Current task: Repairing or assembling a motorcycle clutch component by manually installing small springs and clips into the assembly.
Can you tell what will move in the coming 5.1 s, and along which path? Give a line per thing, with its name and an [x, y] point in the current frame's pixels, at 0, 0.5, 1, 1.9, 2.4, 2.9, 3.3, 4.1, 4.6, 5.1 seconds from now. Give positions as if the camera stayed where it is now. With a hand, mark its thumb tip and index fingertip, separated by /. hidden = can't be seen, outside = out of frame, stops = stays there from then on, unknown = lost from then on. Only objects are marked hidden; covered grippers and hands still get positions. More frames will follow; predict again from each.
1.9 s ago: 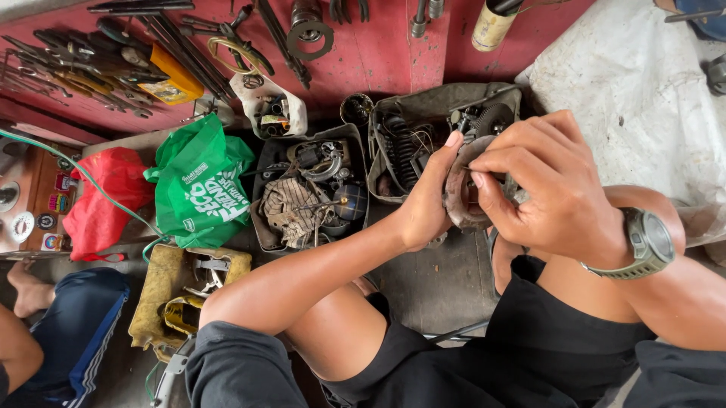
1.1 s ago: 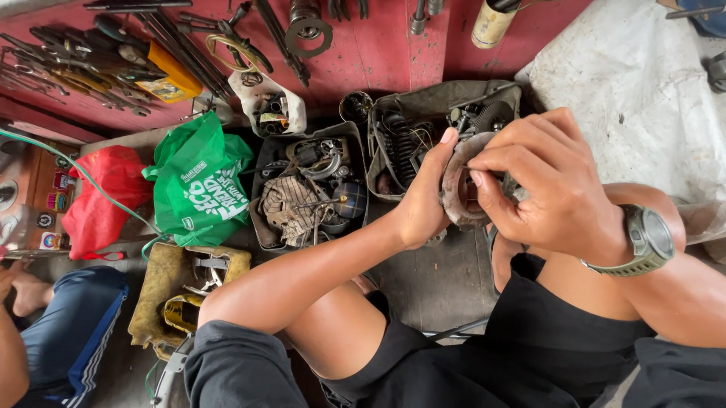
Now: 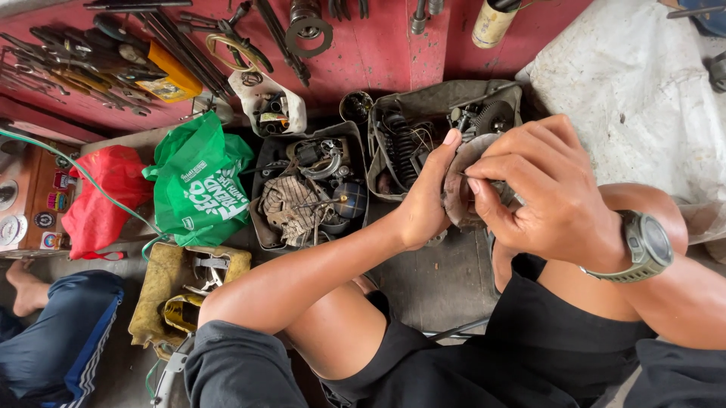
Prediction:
left hand: [459, 129]/[470, 191] [457, 128]/[501, 177] [457, 127]/[497, 183] [459, 131]/[491, 178] [460, 129]/[512, 167] [461, 129]/[470, 189] [461, 130]/[495, 178] [462, 130]/[475, 186] [461, 130]/[511, 166] [461, 130]/[482, 189]

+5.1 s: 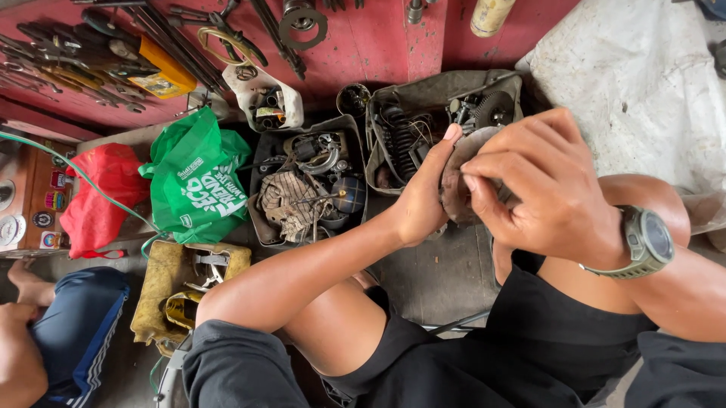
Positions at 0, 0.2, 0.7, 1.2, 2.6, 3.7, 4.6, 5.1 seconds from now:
left hand: [459, 123]/[481, 183] [460, 126]/[455, 184] [462, 124]/[516, 152] [460, 124]/[457, 186] [463, 127]/[505, 176] [462, 126]/[519, 147] [464, 131]/[487, 178] [467, 129]/[518, 163]

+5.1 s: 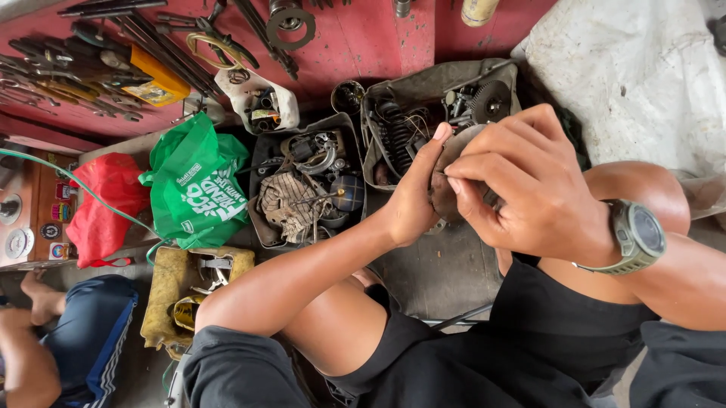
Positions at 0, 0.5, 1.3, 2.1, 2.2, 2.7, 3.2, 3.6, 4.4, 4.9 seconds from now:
left hand: [452, 123]/[507, 156] [448, 126]/[508, 136] [450, 126]/[504, 152] [450, 124]/[462, 173] [448, 125]/[508, 145] [448, 126]/[502, 151] [452, 124]/[496, 169] [451, 126]/[487, 165] [450, 125]/[509, 145] [451, 124]/[510, 157]

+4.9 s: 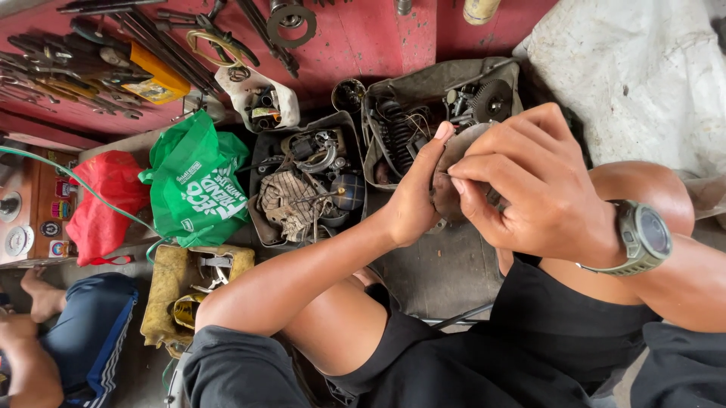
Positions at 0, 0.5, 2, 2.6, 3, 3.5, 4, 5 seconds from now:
small thin metal piece: hidden [472, 142] hidden [449, 169] [454, 162] [452, 168] stops
left hand: [453, 123]/[512, 156] [453, 124]/[511, 167] [449, 126]/[512, 139] [451, 126]/[508, 143] [453, 131]/[478, 181] [456, 128]/[472, 182] [455, 130]/[476, 176] [452, 129]/[435, 184]
right hand: [460, 168]/[464, 175] [488, 143]/[487, 147] [466, 162]/[468, 169] [466, 161]/[464, 172] [470, 158]/[471, 164] [471, 161]/[469, 172] stops

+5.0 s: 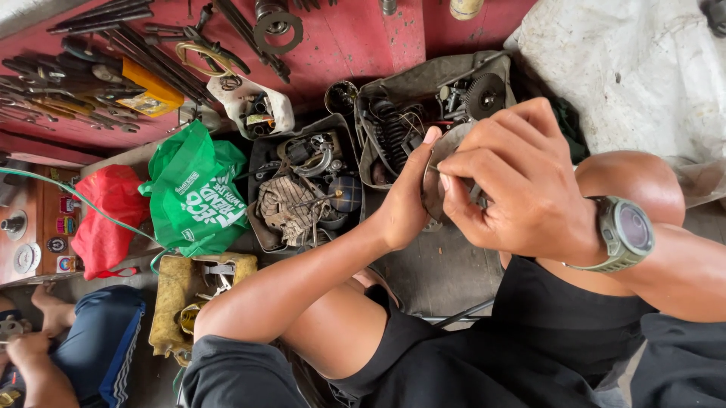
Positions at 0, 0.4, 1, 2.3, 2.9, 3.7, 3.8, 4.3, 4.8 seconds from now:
left hand: [437, 129]/[423, 185] [441, 129]/[437, 181] [439, 129]/[456, 180] [440, 130]/[471, 178] [441, 132]/[451, 186] [441, 130]/[478, 174] [440, 130]/[474, 169] [441, 131]/[474, 172] [439, 132]/[485, 168]

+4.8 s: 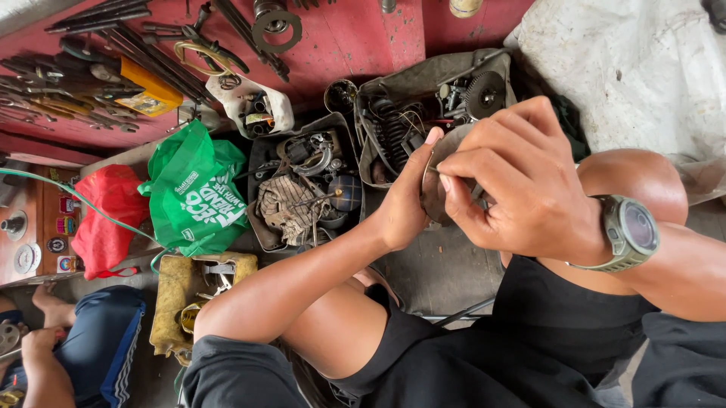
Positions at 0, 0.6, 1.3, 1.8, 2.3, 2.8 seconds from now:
left hand: [438, 130]/[484, 167] [439, 129]/[486, 161] [438, 129]/[492, 154] [438, 130]/[481, 163] [438, 129]/[486, 156] [439, 129]/[454, 179]

